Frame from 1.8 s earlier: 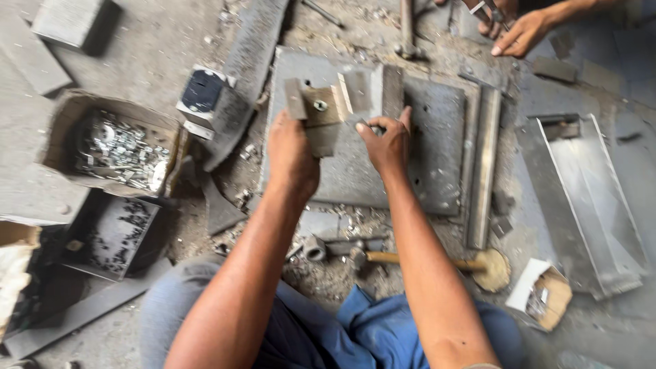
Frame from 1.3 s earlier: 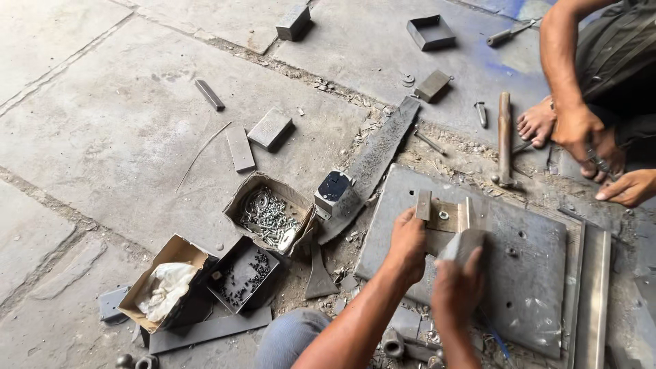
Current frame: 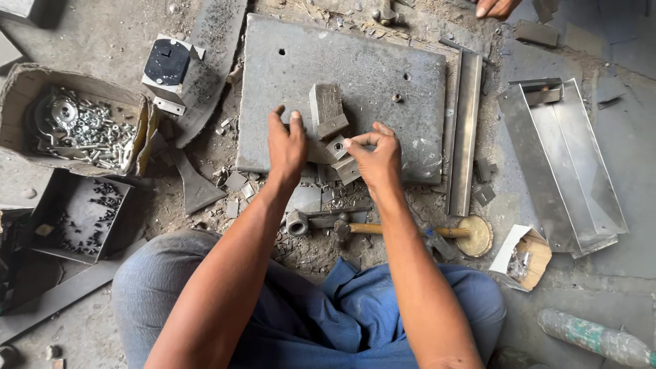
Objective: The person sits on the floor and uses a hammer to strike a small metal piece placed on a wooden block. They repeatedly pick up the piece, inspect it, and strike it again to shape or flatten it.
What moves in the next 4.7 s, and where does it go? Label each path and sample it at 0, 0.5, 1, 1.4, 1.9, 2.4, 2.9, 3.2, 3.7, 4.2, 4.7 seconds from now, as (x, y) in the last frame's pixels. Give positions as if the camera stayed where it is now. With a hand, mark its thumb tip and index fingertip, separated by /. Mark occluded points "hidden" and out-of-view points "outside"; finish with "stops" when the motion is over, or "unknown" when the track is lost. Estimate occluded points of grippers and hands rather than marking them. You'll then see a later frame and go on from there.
left hand: (296, 112)/(283, 105) (298, 134)/(275, 116) (300, 107)/(302, 104) (259, 93)/(273, 108) (269, 84)/(272, 84) (281, 92)/(280, 71) (279, 106)/(293, 110) (281, 89)/(303, 105) (353, 154)/(341, 120) (321, 167)/(331, 148) (282, 133)/(286, 120)
right hand: (346, 142)/(352, 140) (368, 130)/(373, 127) (469, 152)/(427, 137) (470, 160)/(449, 148) (423, 154)/(446, 134) (394, 155)/(410, 133) (401, 160)/(417, 142) (392, 155)/(398, 155) (333, 138)/(332, 125) (394, 179)/(392, 170) (365, 196)/(369, 191)

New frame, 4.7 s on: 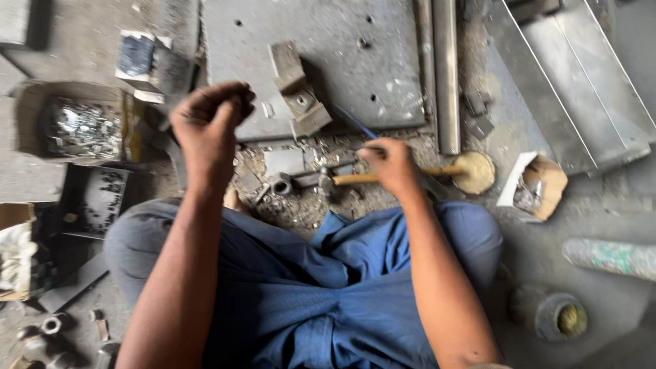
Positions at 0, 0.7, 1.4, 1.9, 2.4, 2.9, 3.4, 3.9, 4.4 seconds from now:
yellow-handled hammer: (374, 177) (399, 161) (401, 145) (409, 125) (403, 122) stops
ball-peen hammer with worn grey handle: hidden hidden hidden hidden (426, 184) (495, 175) (545, 47) (441, 81) (369, 239)
blue screwdriver: (371, 135) (398, 144) (400, 126) (395, 79) stops
left hand: (237, 96)/(238, 82) (225, 78)/(220, 75) (211, 75)/(207, 74) (203, 74)/(195, 63) (170, 86)/(181, 85) (251, 91)/(245, 80) (234, 84)/(239, 77) (242, 76)/(243, 70) (271, 110)/(272, 95)
right hand: (361, 153)/(367, 147) (353, 162)/(353, 167) (354, 151)/(350, 153) (379, 152)/(375, 152) (429, 201)/(442, 189) (429, 173)/(442, 152) outside (410, 78)/(428, 66) (350, 219)/(351, 216)

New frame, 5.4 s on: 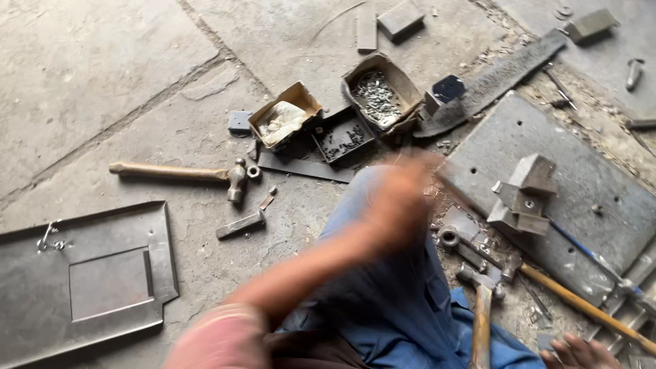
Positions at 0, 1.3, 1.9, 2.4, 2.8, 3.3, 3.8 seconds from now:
bent sheet-metal bracket: (528, 204) (528, 204) (528, 204) (528, 204) (527, 219) (535, 216) (527, 226)
ball-peen hammer with worn grey handle: (482, 328) (444, 352) (448, 358) (448, 361) outside outside (499, 366)
thick steel ring: (253, 171) (557, 204) (531, 207) (521, 211) (525, 209) (538, 210) (526, 219)
left hand: (430, 200)/(441, 177) (538, 210)/(554, 200) (524, 203)/(515, 205) (506, 216)/(522, 205) (505, 219)/(533, 199) (531, 241)/(546, 183) (512, 215)/(532, 210)
right hand: (590, 337)/(579, 319) (472, 306)/(475, 294) (466, 299)/(471, 286) (470, 305)/(492, 299) (468, 321)/(471, 313) (529, 326)/(545, 315) (515, 321)/(538, 314)

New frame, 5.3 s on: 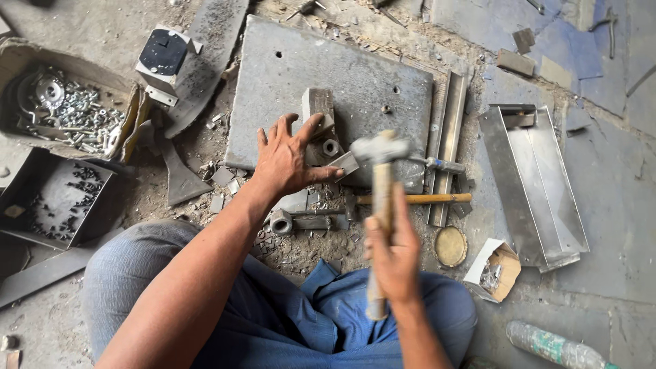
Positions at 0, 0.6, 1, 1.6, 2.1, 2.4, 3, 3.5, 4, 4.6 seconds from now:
bent sheet-metal bracket: (334, 157) (328, 157) (332, 157) (332, 157) (331, 155) (328, 155) (318, 151) stops
ball-peen hammer with worn grey handle: (381, 228) (361, 209) (403, 194) (396, 194) (385, 190) (365, 204) (389, 233) (384, 233) (476, 270) outside
thick steel ring: (331, 148) (331, 148) (331, 148) (331, 148) (331, 148) (331, 148) (327, 127) (237, 116) (230, 176) (235, 173)
left hand: (340, 180)/(319, 115) (338, 180)/(316, 117) (339, 177)/(317, 116) (341, 176)/(316, 116) (339, 174)/(314, 115) (340, 175)/(314, 115) (320, 135)/(327, 123) (237, 113)/(231, 109) (239, 169)/(229, 146) (261, 138)/(264, 122)
right hand: (371, 222)/(400, 183) (350, 203)/(368, 164) (388, 203)/(417, 166) (380, 199)/(408, 162) (367, 196)/(395, 156) (356, 196)/(376, 160) (390, 216)/(407, 194) (387, 213)/(399, 195) (479, 256)/(488, 234) (463, 341)/(468, 329)

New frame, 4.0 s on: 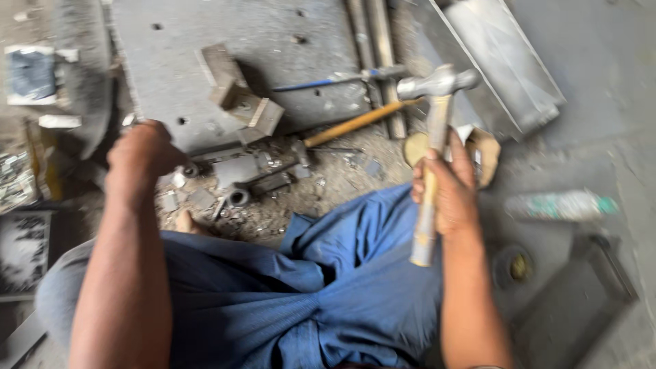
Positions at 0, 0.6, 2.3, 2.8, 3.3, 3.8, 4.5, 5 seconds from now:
bent sheet-metal bracket: (245, 106) (245, 106) (244, 110) (255, 116) stops
yellow-handled hammer: (359, 121) (359, 121) hidden (413, 70) (393, 216) (387, 185) (498, 224) (640, 211)
ball-peen hammer with worn grey handle: (433, 169) (472, 276) hidden hidden hidden hidden hidden hidden
thick steel ring: (189, 169) (200, 177) stops
short steel chisel: (270, 183) (270, 183) (270, 183) (270, 183) (286, 182) (253, 141) (23, 125) outside
left hand: (184, 158)/(166, 140) (186, 120)/(182, 103) (222, 105)/(223, 123) (216, 103)/(197, 94) (282, 193)/(279, 187) (227, 149)/(218, 154) (59, 129)/(55, 121) outside
right hand: (428, 153)/(436, 127) (468, 241)/(472, 228) unknown

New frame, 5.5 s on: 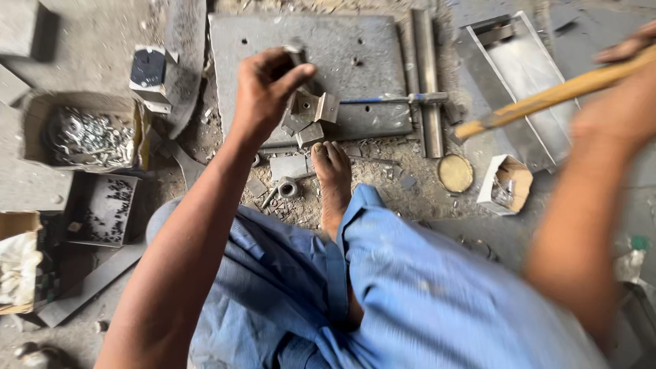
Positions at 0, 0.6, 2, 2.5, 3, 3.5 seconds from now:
yellow-handled hammer: (575, 173) (474, 93) hidden (397, 111) (393, 120) (398, 121)
short steel chisel: (296, 64) (313, 85) (321, 96) (286, 67) (310, 84) (308, 87)
left hand: (310, 72)/(309, 66) (325, 100)/(310, 91) (327, 118)/(324, 96) (296, 77)/(302, 66) (320, 99)/(312, 98) (319, 101)/(307, 103)

